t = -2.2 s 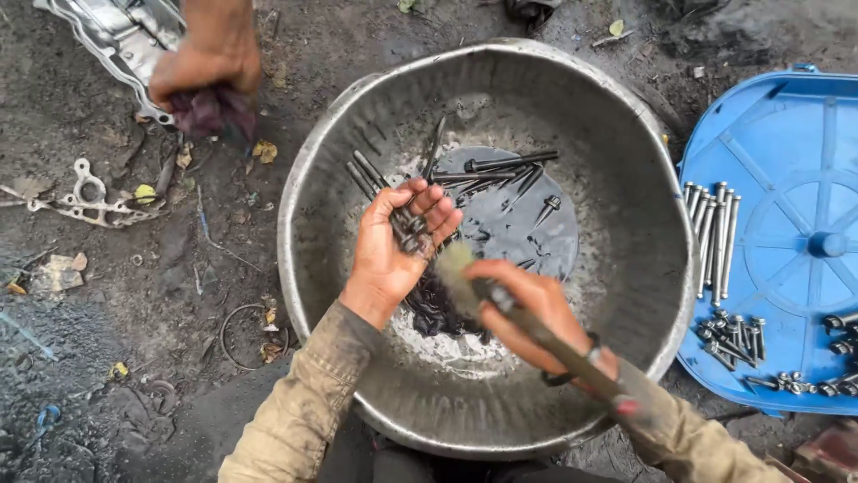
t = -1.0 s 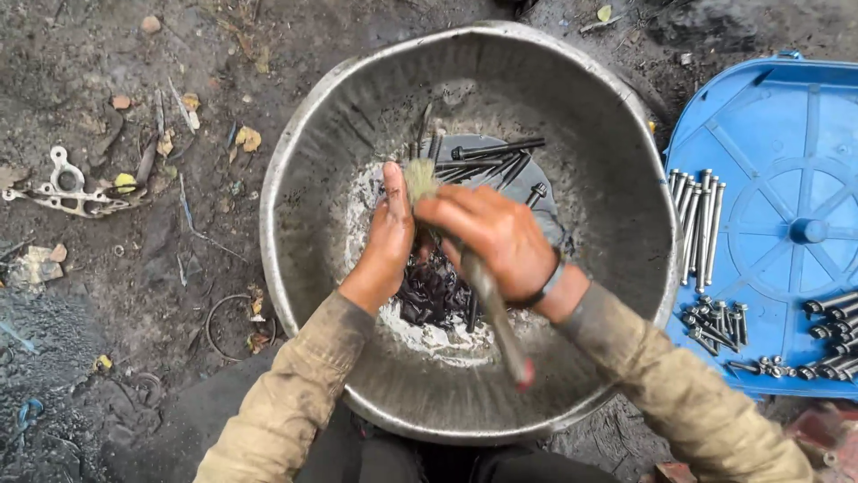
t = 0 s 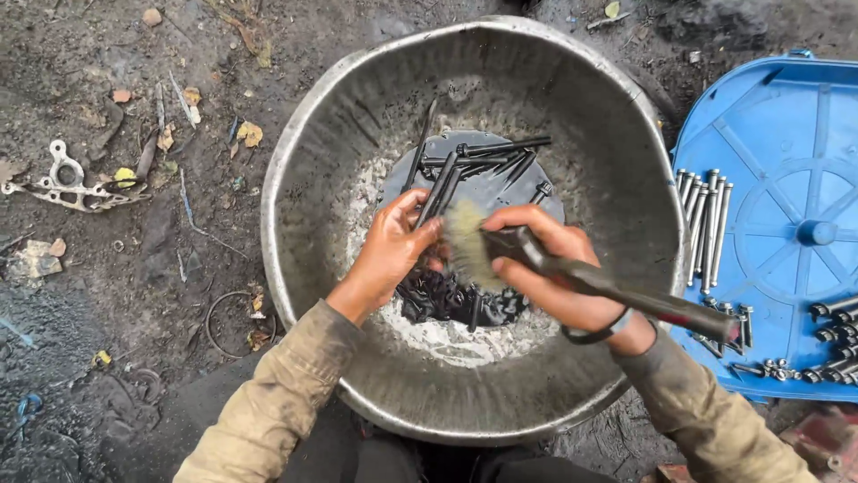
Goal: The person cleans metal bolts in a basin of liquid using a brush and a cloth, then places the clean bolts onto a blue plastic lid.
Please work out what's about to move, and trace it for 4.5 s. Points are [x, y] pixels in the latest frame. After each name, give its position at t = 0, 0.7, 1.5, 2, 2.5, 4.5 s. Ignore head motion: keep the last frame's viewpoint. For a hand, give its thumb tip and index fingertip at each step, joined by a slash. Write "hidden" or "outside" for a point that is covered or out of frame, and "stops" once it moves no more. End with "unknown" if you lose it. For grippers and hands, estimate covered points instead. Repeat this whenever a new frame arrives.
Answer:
paintbrush with red-tipped handle: [563, 268] [497, 296] [582, 252] [514, 258] [524, 290] [505, 296]
bunch of long dark bolts: [437, 199] [445, 205] [447, 210] [441, 242] [427, 218] hidden
left hand: [439, 212]/[444, 210] [412, 185]/[452, 203] [443, 219]/[454, 198] [451, 249]/[462, 230] [411, 217]/[427, 220] [429, 192]/[416, 191]
right hand: [503, 269]/[493, 232] [462, 293]/[445, 266] [520, 231]/[527, 197] [489, 239]/[481, 209] [528, 285]/[491, 248] unknown

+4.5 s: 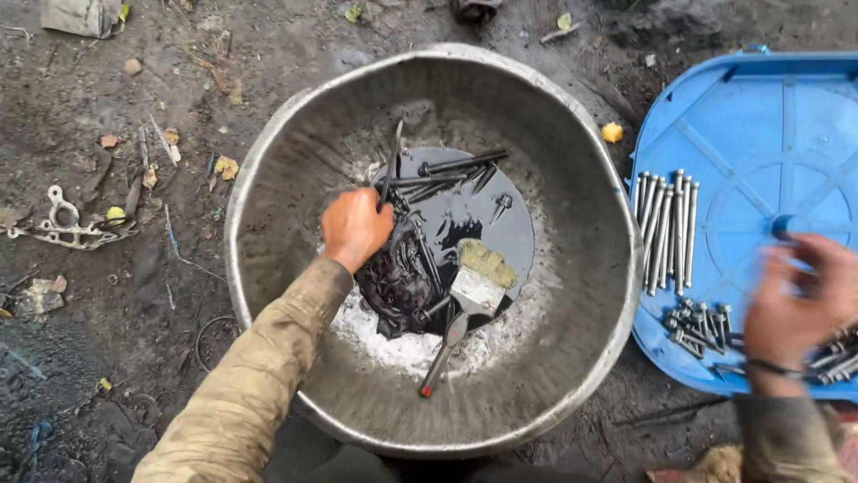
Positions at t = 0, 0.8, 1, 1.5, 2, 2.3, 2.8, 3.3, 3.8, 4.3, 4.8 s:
paintbrush with red-tipped handle: [466, 306] [472, 304] [485, 288] [499, 266] [458, 309] [437, 311] [490, 265] [509, 266] [524, 232] [440, 268] [453, 319]
bunch of long dark bolts: hidden [422, 201] [403, 227] [395, 215] [383, 234] [366, 225] [327, 213] [344, 220] [348, 225] [332, 208] [342, 226]
left hand: [381, 207]/[369, 208] [412, 227]/[405, 216] [400, 233]/[403, 230] [405, 231]/[411, 237] [363, 213]/[398, 223] [337, 195]/[373, 206] [336, 194]/[359, 179] [361, 203]/[371, 206] [366, 209]/[369, 214] [347, 202]/[367, 206] [352, 212]/[365, 225]

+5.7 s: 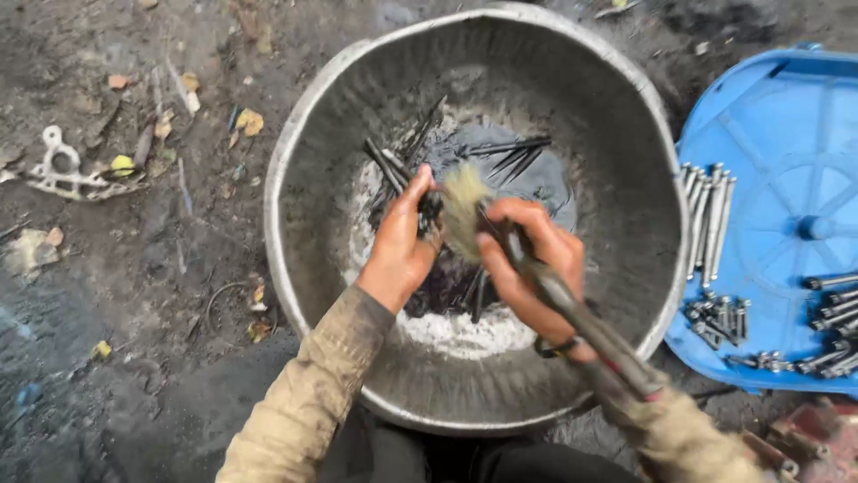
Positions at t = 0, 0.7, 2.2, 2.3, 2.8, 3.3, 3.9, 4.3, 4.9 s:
paintbrush with red-tipped handle: [536, 275] [566, 233] [582, 245] [553, 267] [573, 212] [577, 193] [560, 198] [579, 254] [546, 236]
bunch of long dark bolts: [402, 181] [397, 186] [418, 186] [408, 189] [408, 185] [442, 207] [440, 201] [440, 192] [375, 180]
left hand: [415, 175]/[430, 191] [411, 171]/[437, 179] [463, 191]/[463, 186] [454, 193]/[457, 188] [436, 184]/[444, 190] [464, 232]/[460, 232] [452, 238]/[459, 202] [410, 178]/[458, 183] [403, 190]/[416, 181]
right hand: [473, 250]/[476, 224] [521, 227]/[527, 198] [525, 210]/[540, 188] [507, 226]/[520, 207] [550, 201]/[557, 188] [489, 172]/[489, 150] [549, 203]/[554, 171] [494, 218]/[496, 194] [533, 243]/[533, 222]

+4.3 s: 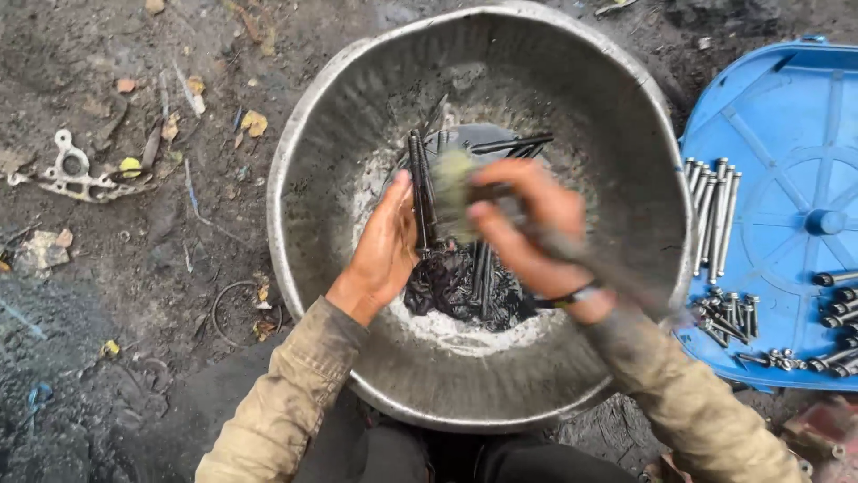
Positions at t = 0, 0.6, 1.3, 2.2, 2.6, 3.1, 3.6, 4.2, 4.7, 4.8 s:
paintbrush with red-tipped handle: [543, 239] [536, 232] [530, 241] [492, 271] stops
bunch of long dark bolts: [424, 195] [361, 186] [360, 190] [571, 172] [585, 185] [534, 195] [513, 205] [511, 201] [477, 193] [464, 188]
left hand: [393, 182]/[442, 185] [388, 194]/[400, 185] [386, 183]/[394, 192] [389, 204]/[414, 203] [512, 284]/[514, 280] [496, 277]/[488, 287] [491, 279]/[458, 278] [483, 256]/[461, 241] [441, 259]/[415, 248] [444, 266]/[420, 254]
right hand: [476, 216]/[476, 193] [521, 241]/[519, 221] [506, 249]/[504, 223] [547, 190]/[530, 162] [585, 196]/[552, 165] [510, 215]/[505, 190] [569, 216]/[486, 178] [488, 218]/[485, 196] [501, 197]/[491, 171] [485, 193]/[480, 173]

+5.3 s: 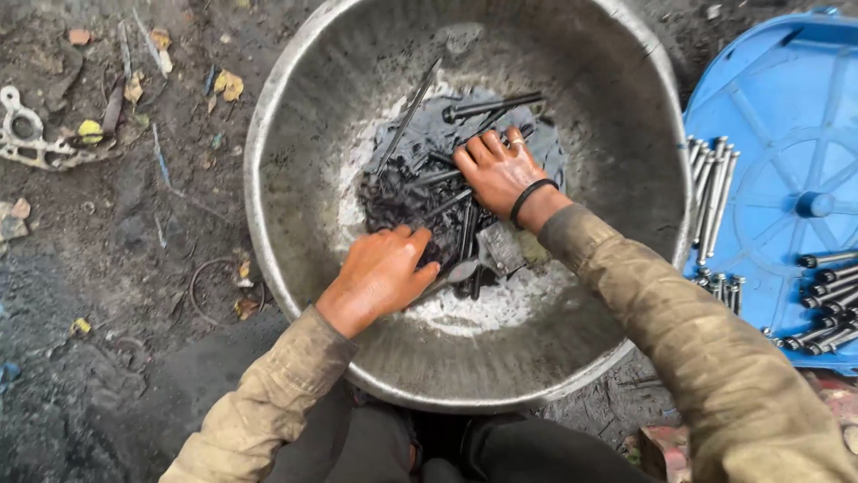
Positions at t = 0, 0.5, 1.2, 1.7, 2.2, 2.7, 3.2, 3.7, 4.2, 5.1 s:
bunch of long dark bolts: [463, 178] [533, 129] [652, 205] outside outside outside outside outside stops
left hand: [434, 269]/[417, 247] [422, 262]/[407, 239] [440, 255]/[428, 223] [437, 246]/[422, 214] [453, 234]/[431, 206] [433, 235]/[418, 205] [396, 211]/[382, 193] [474, 218]/[474, 186] [438, 271]/[439, 231] [411, 310]/[414, 267]
right hand: [477, 174]/[471, 155] [511, 159]/[517, 170] [637, 207]/[606, 205] outside outside outside outside outside [739, 80]/[746, 58] [697, 69]/[690, 76]

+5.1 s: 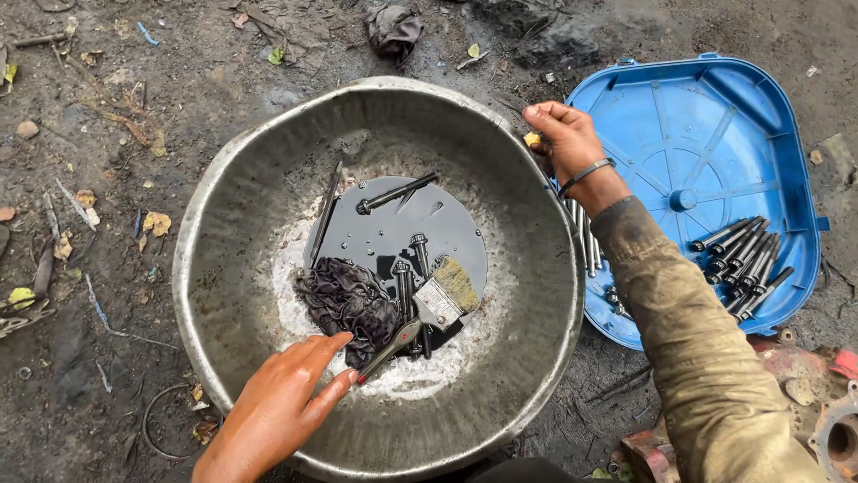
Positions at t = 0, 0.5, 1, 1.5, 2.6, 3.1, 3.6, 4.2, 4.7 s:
paintbrush with red-tipped handle: [425, 315] [425, 315] [425, 315] [509, 215] [429, 332] stops
bunch of long dark bolts: [405, 291] [405, 291] [405, 291] [416, 311] [382, 294] [394, 287] [404, 278] [417, 296] [404, 302]
left hand: [348, 377]/[344, 335] [347, 375]/[341, 337] [336, 320]/[323, 294] [428, 296]/[402, 268] [382, 280]/[378, 274] [355, 259]/[361, 252] [355, 245]/[372, 239] [388, 261]/[393, 252] [381, 265]/[392, 253]
right hand: [531, 111]/[528, 117] [545, 58]/[507, 84] [442, 301]/[411, 265] [491, 261]/[482, 218] [424, 312]/[412, 280] [407, 331]/[400, 310] [373, 259]/[382, 246] [404, 254]/[423, 267] [398, 268]/[411, 269]

